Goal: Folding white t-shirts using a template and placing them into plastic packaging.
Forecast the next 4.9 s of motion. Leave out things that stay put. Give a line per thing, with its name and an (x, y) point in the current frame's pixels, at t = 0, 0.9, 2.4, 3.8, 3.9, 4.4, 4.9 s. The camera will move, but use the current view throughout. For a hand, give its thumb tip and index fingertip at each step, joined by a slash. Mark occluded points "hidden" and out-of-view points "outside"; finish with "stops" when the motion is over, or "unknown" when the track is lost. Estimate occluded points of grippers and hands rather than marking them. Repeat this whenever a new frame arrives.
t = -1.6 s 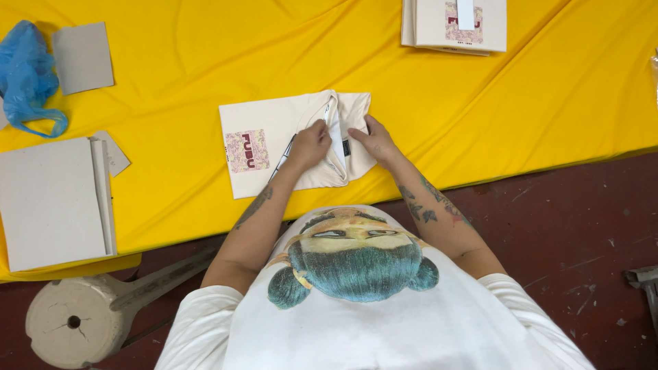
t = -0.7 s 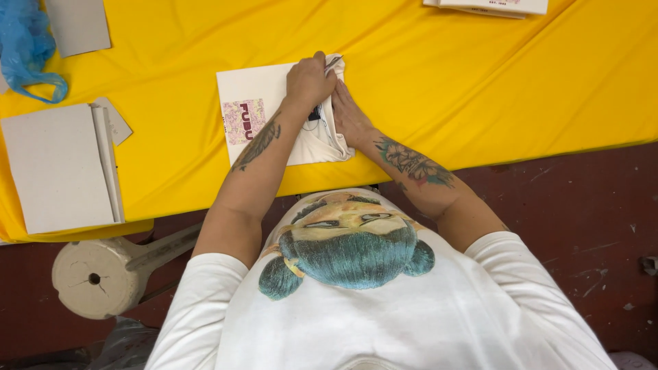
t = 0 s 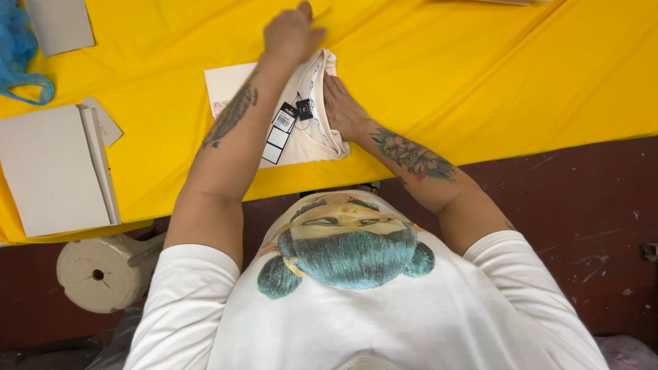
folded cream FUBU t-shirt: (280, 111) (268, 104) (273, 111) (273, 108) (274, 108) (275, 110) (317, 88)
pink thread snips: (319, 14) (351, 53) (342, 152) hidden hidden (157, 98) (151, 98)
left hand: (323, 28)/(308, 20) (337, 50)/(337, 47) (325, 154)/(341, 147) (260, 110)/(266, 92) (259, 109)/(265, 91) (206, 108)/(182, 90) (297, 172)/(309, 171)
right hand: (307, 116)/(307, 80) (308, 104)/(305, 83) (327, 144)/(333, 120) (289, 57)/(280, 69) (290, 59)/(282, 70) (331, 108)/(343, 103) (297, 27)/outside

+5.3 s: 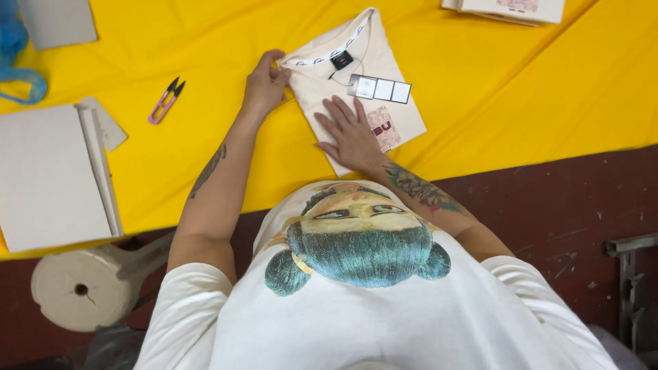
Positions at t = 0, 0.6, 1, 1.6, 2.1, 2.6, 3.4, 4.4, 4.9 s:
folded cream FUBU t-shirt: (352, 95) (358, 86) (365, 89) (388, 93) outside outside stops
cream t-shirt with black hem patch: hidden hidden hidden hidden hidden outside outside (75, 194) (346, 123)
left hand: (285, 71)/(285, 64) (325, 31)/(320, 25) outside (341, 87)/(324, 73) (407, 50)/(413, 28) outside outside unknown
right hand: (315, 144)/(313, 110) (315, 150)/(313, 112) (339, 131)/(339, 108) (419, 74)/(423, 57) outside (367, 66)/(369, 61) (201, 111)/(202, 101) outside outside

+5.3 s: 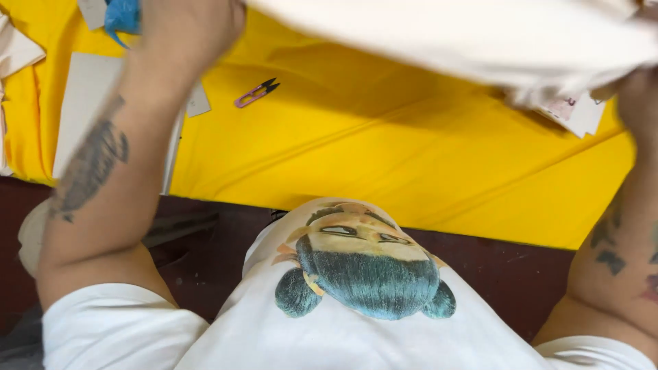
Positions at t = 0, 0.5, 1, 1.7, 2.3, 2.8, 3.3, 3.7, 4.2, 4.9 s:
pink thread snips: (256, 94) (256, 94) (210, 62) (198, 60) stops
cream t-shirt with black hem patch: (463, 36) (362, 120) (364, 127) (336, 141) (338, 142) (343, 134) (350, 121) (350, 121) (356, 136) (351, 134)
gray cardboard sheet: (93, 108) (93, 108) (93, 108) (93, 108) (93, 108) (93, 108) (93, 108) (93, 108) (114, 113) (109, 98)
left hand: (225, 23)/(249, 7) (232, 104)/(232, 94) (212, 87)/(199, 73) (213, 201)/(196, 186) (252, 75)/(254, 62) (245, 38)/(243, 35) (177, 52)/(172, 45) (171, 116)/(155, 96) (163, 110)/(152, 104) (150, 86)/(145, 83)

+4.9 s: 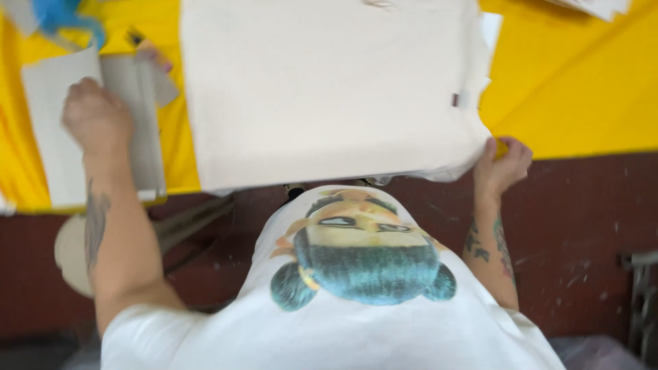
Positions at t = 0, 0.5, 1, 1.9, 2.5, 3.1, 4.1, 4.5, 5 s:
cream t-shirt with black hem patch: (334, 92) (309, 68) (309, 68) (309, 68) (309, 68) (334, 90) (324, 95) (330, 104) (326, 108)
gray cardboard sheet: (67, 123) (402, 114) (439, 110) (450, 98) (441, 94) (412, 122) stops
left hand: (107, 96)/(102, 95) (413, 121)/(427, 100) (455, 62)/(459, 53) (462, 60)/(474, 47) (452, 53)/(466, 44) (374, 4)/outside (407, 82)/(418, 75) (401, 121)/(412, 118) (226, 35)/(232, 21)
right hand: (491, 139)/(502, 141) (412, 135)/(412, 124) (460, 160)/(467, 152) (424, 104)/(448, 83) (415, 98)/(439, 74) (418, 99)/(443, 73) (422, 90)/(446, 68) (427, 94)/(435, 91) (438, 96)/(447, 83)

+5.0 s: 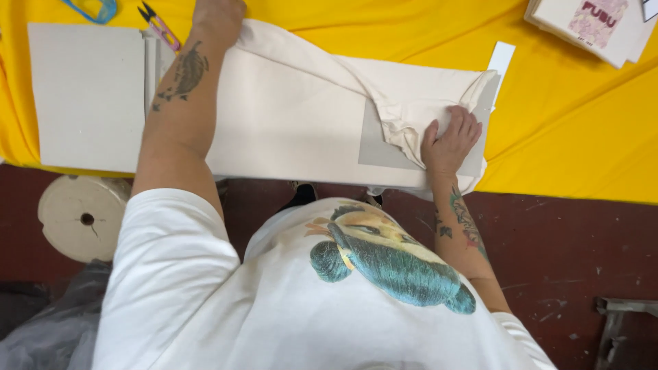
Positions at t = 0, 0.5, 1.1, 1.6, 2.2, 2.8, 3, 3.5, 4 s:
cream t-shirt with black hem patch: (324, 113) (321, 117) (353, 120) (381, 129) (401, 130) (403, 114) (399, 123) (360, 144) (381, 141)
left hand: (234, 21)/(242, 8) (165, 100)/(179, 97) (249, 52)/(247, 23) (346, 128)/(347, 132) (461, 65)/(455, 67) (483, 78)/(494, 59) (432, 121)/(419, 122) (378, 193)/(358, 175) (410, 133)/(416, 126)
right hand: (437, 122)/(448, 110) (438, 114)/(450, 106) (449, 122)/(462, 124) (452, 118)/(470, 111) (454, 119)/(473, 117) (458, 119)/(466, 104) (456, 115)/(464, 102) (435, 122)/(443, 108) (473, 112)/(445, 124)

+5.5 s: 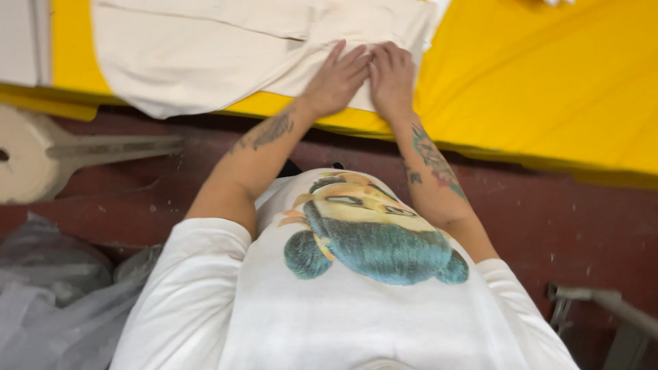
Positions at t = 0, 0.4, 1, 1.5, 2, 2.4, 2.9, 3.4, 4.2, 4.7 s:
cream t-shirt with black hem patch: (257, 46) (260, 41) (257, 21) (257, 32) (261, 33) (268, 30) (264, 26) (266, 30) (255, 25) (270, 32)
left hand: (360, 80)/(372, 68) (161, 96)/(170, 73) (111, 13)/(113, 28) outside (324, 27)/(319, 24) (353, 7)/(349, 7) (341, 23)/(340, 26) (307, 48)/(317, 46) outside outside
right hand: (372, 65)/(371, 50) (365, 60)/(377, 51) (374, 34)/(398, 32) (374, 39)/(396, 38) (383, 45)/(401, 51) (392, 47)/(405, 51) (403, 53)/(404, 48) (410, 44)/(407, 40) (400, 35)/(390, 27) (279, 44)/(290, 15)

